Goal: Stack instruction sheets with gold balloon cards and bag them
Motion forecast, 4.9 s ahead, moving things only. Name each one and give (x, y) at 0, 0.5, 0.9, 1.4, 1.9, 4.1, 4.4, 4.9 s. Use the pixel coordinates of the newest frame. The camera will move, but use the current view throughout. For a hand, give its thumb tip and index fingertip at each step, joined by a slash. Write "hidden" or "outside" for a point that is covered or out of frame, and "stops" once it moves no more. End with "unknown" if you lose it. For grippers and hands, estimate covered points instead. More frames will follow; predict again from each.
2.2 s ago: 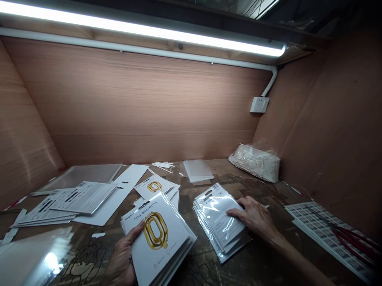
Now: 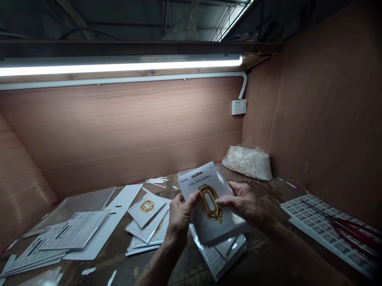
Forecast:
stack of gold balloon packets: (210, 203) (189, 205) (199, 201) (204, 201) (179, 218) (187, 246) (193, 244) (186, 224)
left hand: (199, 194)/(194, 192) (184, 206)/(184, 203) (186, 193)/(187, 185) (195, 192)/(195, 185) (171, 211)/(171, 204) (189, 238)/(178, 237) (192, 233)/(186, 230) (180, 210)/(172, 201)
right hand: (218, 200)/(218, 195) (189, 230)/(184, 212) (212, 185)/(212, 181) (216, 191)/(213, 188) (218, 195)/(216, 195) (227, 207)/(234, 219) (234, 207)/(235, 215) (218, 201)/(219, 202)

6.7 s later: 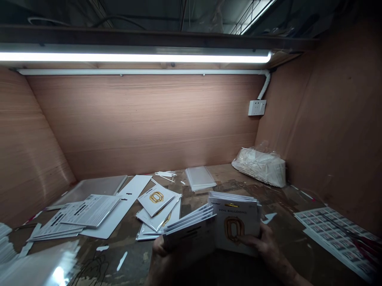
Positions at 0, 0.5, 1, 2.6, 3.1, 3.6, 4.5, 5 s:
stack of gold balloon packets: (190, 234) (188, 233) (174, 226) (188, 217) (181, 228) (191, 232) (206, 230) (219, 227)
stack of gold balloon packets: (235, 224) (234, 222) (235, 215) hidden hidden (213, 228) (215, 230) (238, 226)
single gold balloon packet: (235, 228) (233, 224) (234, 216) hidden hidden hidden hidden hidden
left hand: (188, 244)/(184, 245) (187, 238)/(188, 230) (173, 233)/(167, 221) (186, 214)/(185, 205) (167, 216)/(170, 217) (186, 232)/(194, 234) (200, 218)/(215, 226) (209, 213)/(214, 217)
right hand: (241, 234)/(241, 224) (240, 229)/(240, 221) (242, 220)/(240, 213) unknown

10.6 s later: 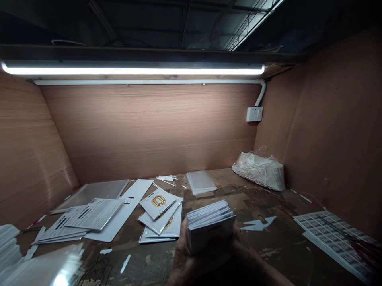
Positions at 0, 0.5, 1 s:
stack of gold balloon packets: (209, 226) (206, 201) (208, 214)
stack of gold balloon packets: (211, 232) (209, 203) (208, 218)
left hand: (211, 246)/(193, 220) (203, 216)/(199, 210) (217, 225)/(213, 213)
right hand: (218, 236)/(214, 221) (215, 217)/(217, 206) unknown

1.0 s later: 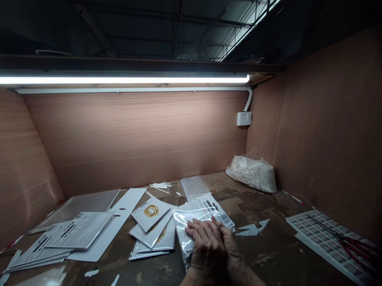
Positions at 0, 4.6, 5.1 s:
stack of gold balloon packets: (202, 222) (243, 206) (243, 233)
stack of gold balloon packets: (202, 226) (243, 209) (243, 237)
left hand: (211, 234)/(207, 221) (217, 229)/(214, 227) (213, 257)/(200, 233)

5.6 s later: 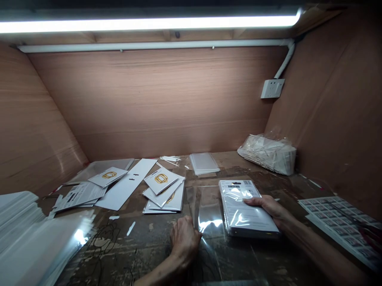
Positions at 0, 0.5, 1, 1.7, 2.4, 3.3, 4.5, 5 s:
stack of gold balloon packets: (246, 208) (246, 208) (254, 266) (234, 269) (235, 266) (241, 262) (228, 255) (223, 245)
stack of gold balloon packets: (246, 212) (246, 212) (254, 269) (234, 272) (235, 269) (241, 264) (228, 258) (223, 247)
clear plastic bag: (209, 222) (209, 224) (213, 211) (206, 212) (206, 212) (202, 216) (199, 212) (196, 199)
left hand: (198, 234)/(195, 236) (204, 241)/(202, 244) (210, 216)/(206, 225) (198, 231)/(197, 253) (198, 232)/(199, 252) (193, 233)/(195, 248) (182, 247)/(180, 229) (181, 244)/(180, 223)
right hand: (244, 202)/(246, 204) (246, 202)/(247, 202) outside/(254, 263) (255, 285)/(232, 264) outside/(242, 274) (254, 268)/(227, 243) (242, 255)/(227, 239) (235, 244)/(219, 228)

